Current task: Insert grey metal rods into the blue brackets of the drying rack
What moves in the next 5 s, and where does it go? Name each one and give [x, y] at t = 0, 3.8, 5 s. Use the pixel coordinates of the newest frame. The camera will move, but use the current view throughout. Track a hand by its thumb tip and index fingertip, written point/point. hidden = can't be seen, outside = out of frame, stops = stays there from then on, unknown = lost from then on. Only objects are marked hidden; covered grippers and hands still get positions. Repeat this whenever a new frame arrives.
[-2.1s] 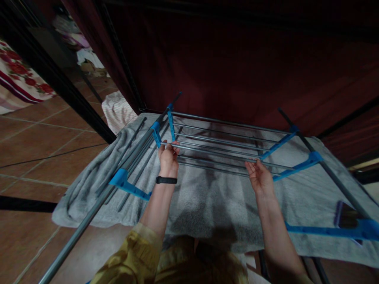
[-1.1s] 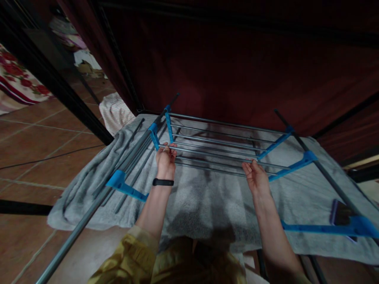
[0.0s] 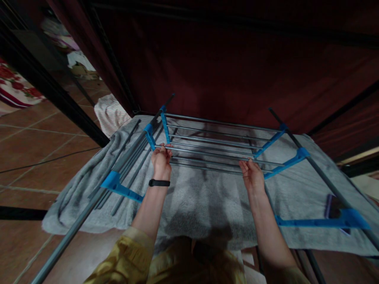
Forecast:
left hand: [164, 147]/[164, 146] [165, 147]/[164, 149] [174, 152]/[180, 149]
right hand: [248, 159]/[251, 165] outside [268, 160]/[267, 161]

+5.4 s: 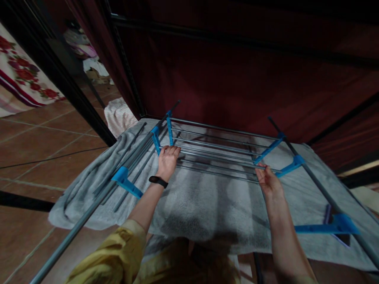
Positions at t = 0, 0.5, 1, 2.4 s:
left hand: [177, 154]/[183, 151] [176, 154]/[181, 151] [175, 154]/[180, 150] [191, 157]/[191, 152]
right hand: [267, 166]/[265, 167] [266, 168]/[266, 168] [265, 168]/[268, 170] [234, 210]/[227, 203]

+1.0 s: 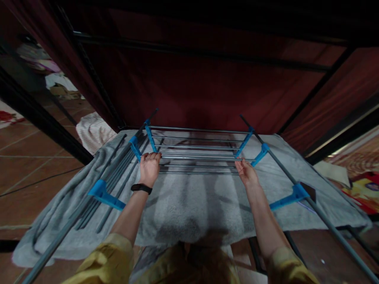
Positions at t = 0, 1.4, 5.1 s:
left hand: [157, 161]/[162, 156] [173, 161]/[173, 156] unknown
right hand: [241, 159]/[243, 161] [221, 204]/[214, 199] [221, 204]/[215, 199]

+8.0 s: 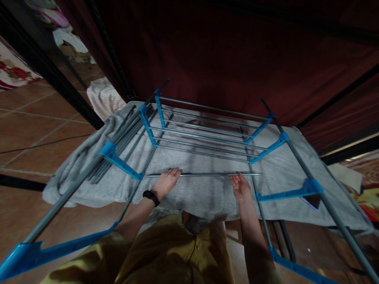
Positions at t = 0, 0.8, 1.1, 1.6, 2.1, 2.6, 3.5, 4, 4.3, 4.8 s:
left hand: [176, 177]/[181, 175] [177, 177]/[180, 174] [177, 176]/[179, 173] [176, 174]/[177, 172] [176, 174]/[177, 172] [171, 173]/[174, 170] [161, 164]/[159, 159] [155, 165]/[151, 161] [158, 165]/[154, 163] [166, 170]/[166, 169]
right hand: [239, 174]/[240, 175] [238, 176]/[239, 177] [237, 175]/[239, 177] [239, 173]/[238, 176] [239, 174]/[239, 175] [240, 175]/[241, 176] [241, 181]/[240, 181] stops

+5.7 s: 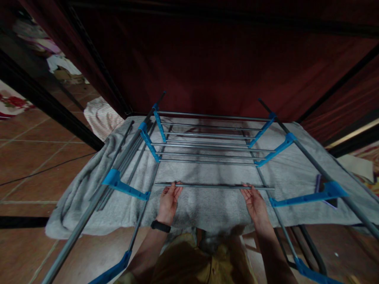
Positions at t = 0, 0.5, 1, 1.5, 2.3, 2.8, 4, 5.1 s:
grey metal rod: [213, 186] [214, 186] [212, 186] [207, 184] [208, 186] [209, 187] [206, 183] [209, 185]
left hand: [175, 184]/[174, 186] [173, 184]/[173, 185] [176, 183]/[175, 183] [173, 180]/[172, 179] [180, 179]/[177, 176] [181, 181]/[178, 178] [187, 179]/[183, 173] [185, 185]/[180, 187]
right hand: [252, 188]/[251, 188] [252, 189]/[251, 187] [252, 189]/[251, 187] [253, 190]/[253, 188] [256, 197]/[256, 195] [258, 199]/[258, 199] [257, 201]/[259, 202] [248, 190]/[249, 189]

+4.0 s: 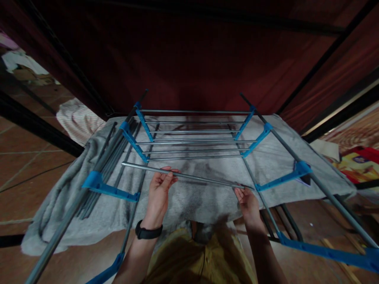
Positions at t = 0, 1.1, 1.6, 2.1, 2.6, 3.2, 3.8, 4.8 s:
grey metal rod: [194, 177] [198, 179] [200, 179] [200, 178] [202, 178] [203, 180] [203, 181] [200, 181]
left hand: [173, 174]/[169, 169] [174, 182]/[170, 184] [176, 184]/[176, 185] [175, 184]/[178, 184] [179, 184]/[179, 184] [184, 191]/[186, 187] [186, 191]/[187, 184] [189, 193]/[188, 185]
right hand: [244, 188]/[245, 189] [234, 179]/[235, 178] [234, 175]/[235, 177] [232, 175]/[235, 179] [232, 177]/[233, 179] [233, 178]/[233, 178] [232, 176]/[233, 178] [230, 174]/[234, 178]

